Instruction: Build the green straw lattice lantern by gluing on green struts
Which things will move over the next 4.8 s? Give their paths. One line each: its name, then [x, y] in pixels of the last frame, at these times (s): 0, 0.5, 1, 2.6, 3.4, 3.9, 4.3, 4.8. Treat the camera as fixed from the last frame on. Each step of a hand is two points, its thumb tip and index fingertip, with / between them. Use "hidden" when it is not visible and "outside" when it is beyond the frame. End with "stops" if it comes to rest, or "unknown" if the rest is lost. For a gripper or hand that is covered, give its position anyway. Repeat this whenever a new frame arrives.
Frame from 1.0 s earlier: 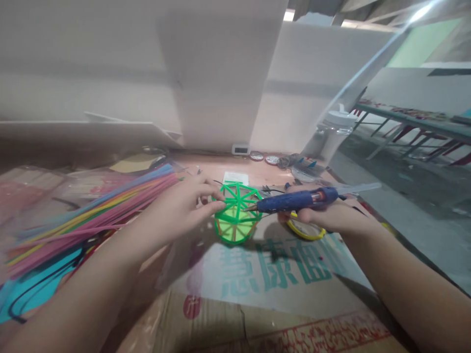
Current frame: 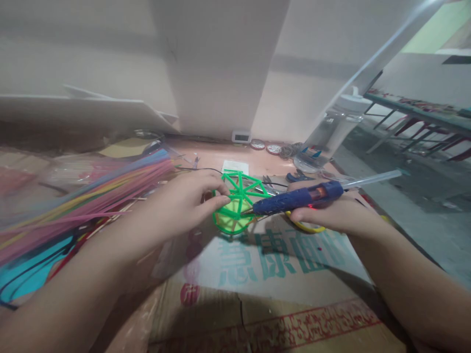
blue hot glue gun: [298, 199] [298, 201] [298, 203] [296, 202] [308, 190] [305, 194] [304, 195] [301, 195]
left hand: [229, 197]/[229, 203] [229, 195]/[228, 202] [230, 196]/[229, 202] [228, 196]/[227, 203] [221, 190]/[220, 195] stops
right hand: [280, 214]/[290, 211] [277, 221]/[300, 217] [278, 222]/[297, 218] [280, 219]/[298, 215] [303, 203]/[295, 206] [290, 213]/[301, 208] [288, 211]/[300, 207] [282, 212]/[301, 206]

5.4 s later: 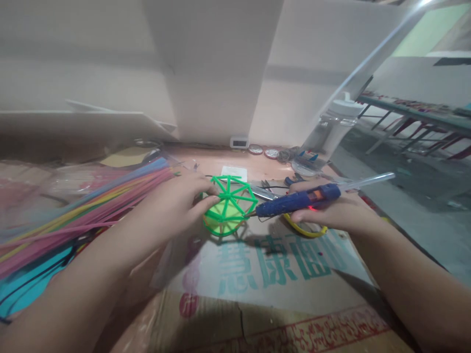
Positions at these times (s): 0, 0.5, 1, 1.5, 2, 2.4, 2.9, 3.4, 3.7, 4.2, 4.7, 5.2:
green straw lattice lantern: [228, 206] [229, 206] [228, 207] [228, 207] [229, 208] [232, 214] [232, 214] [233, 216] [235, 217] [235, 213] [229, 213] [231, 212]
blue hot glue gun: [298, 201] [298, 200] [297, 200] [297, 199] [306, 182] [256, 153] [243, 160] stops
left hand: [220, 196]/[218, 201] [218, 196]/[217, 202] [218, 197]/[217, 202] [220, 197]/[218, 201] [219, 198]/[218, 205] [221, 200]/[222, 205] [219, 195]/[220, 202] [229, 205]/[225, 213] [233, 210]/[228, 220] [235, 210]/[230, 220] [220, 222]/[223, 213] [223, 219]/[224, 217]
right hand: [281, 218]/[299, 213] [280, 217]/[297, 211] [280, 215]/[302, 210] [280, 215]/[298, 211] [292, 191]/[298, 202] [254, 162]/[255, 161] [243, 170]/[246, 168] [285, 177]/[281, 175] [254, 212]/[252, 214] [256, 212]/[257, 219] [250, 219]/[253, 224] [249, 216]/[251, 220]

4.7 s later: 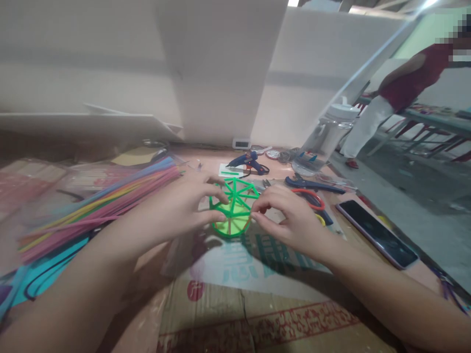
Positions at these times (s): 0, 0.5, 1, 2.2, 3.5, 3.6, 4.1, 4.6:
green straw lattice lantern: [233, 207] [235, 207] [235, 207] [239, 207] [237, 207] [237, 208] [241, 213] [241, 208]
left hand: [225, 216]/[227, 207] [227, 213]/[228, 212] [236, 208]/[235, 210] [239, 209]/[235, 217] [227, 203]/[229, 196] [219, 212]/[223, 197] [227, 220]/[225, 206] [237, 224]/[231, 212]
right hand: [253, 213]/[255, 217] [251, 210]/[253, 214] [251, 210]/[251, 213] [252, 211]/[251, 213] [259, 206]/[263, 200] [277, 187]/[287, 189] [282, 199]/[275, 202] [257, 219]/[250, 216]

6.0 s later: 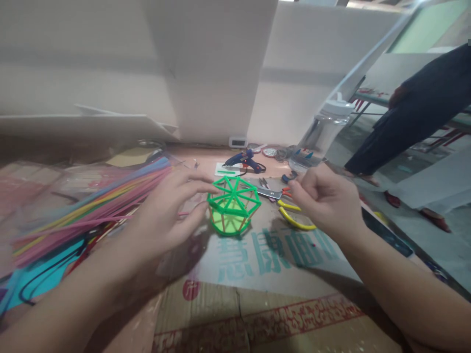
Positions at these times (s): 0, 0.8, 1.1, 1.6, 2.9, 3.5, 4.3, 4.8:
left hand: [208, 202]/[220, 197] [227, 215]/[231, 204] [229, 217]/[234, 204] [228, 215]/[234, 196] [228, 217]/[227, 177] [226, 217]/[227, 179] [226, 222]/[227, 179] [226, 219]/[234, 209]
right hand: [286, 186]/[312, 203] [258, 204]/[250, 203] [246, 203]/[243, 210] [248, 194]/[251, 200] [249, 205]/[247, 207] [278, 181]/[279, 198] [302, 170]/[295, 156] [261, 222]/[259, 223]

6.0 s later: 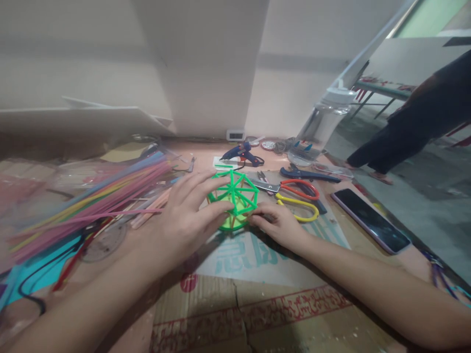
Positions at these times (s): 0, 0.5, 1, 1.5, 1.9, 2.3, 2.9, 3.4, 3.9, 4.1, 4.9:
green straw lattice lantern: [233, 201] [233, 201] [233, 202] [231, 201] [232, 202] [233, 202] [241, 192] stops
left hand: [221, 211]/[232, 207] [222, 212]/[231, 209] [220, 211]/[230, 205] [206, 201]/[216, 202] [211, 208]/[223, 206] [221, 212]/[233, 211] [177, 176]/[165, 182] [120, 159]/[132, 152] [200, 173]/[197, 163] [219, 169]/[216, 161] [219, 170]/[216, 162]
right hand: [248, 217]/[245, 222] [249, 217]/[245, 221] [249, 218]/[245, 221] [249, 217]/[246, 222] [249, 217]/[246, 222] [248, 217]/[245, 222] [255, 210]/[251, 215] [271, 206]/[271, 209] [272, 199]/[277, 215] [271, 199]/[276, 215] [268, 202]/[271, 211]

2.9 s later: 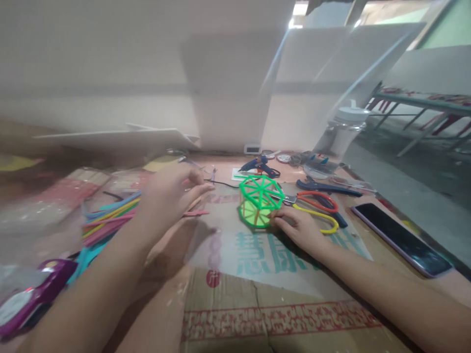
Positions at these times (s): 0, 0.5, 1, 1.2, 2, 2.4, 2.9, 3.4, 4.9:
short green straw strut: [242, 176] [242, 176] [242, 176] [242, 176] [239, 175] [236, 170] [242, 180] [257, 203] [261, 217]
left hand: [210, 184]/[200, 189] [165, 170]/[172, 164] [221, 183]/[219, 174] [237, 180]/[235, 172] [238, 180]/[235, 174] [236, 174]/[232, 167] [242, 190]/[238, 195] [246, 208]/[248, 214] [246, 220]/[248, 219]
right hand: [273, 219]/[270, 223] [289, 215]/[289, 218] [290, 208]/[295, 224] [289, 208]/[293, 225] [286, 211]/[289, 220] [279, 215]/[274, 208] [262, 231]/[257, 232] [267, 208]/[261, 207] [274, 216]/[271, 219]

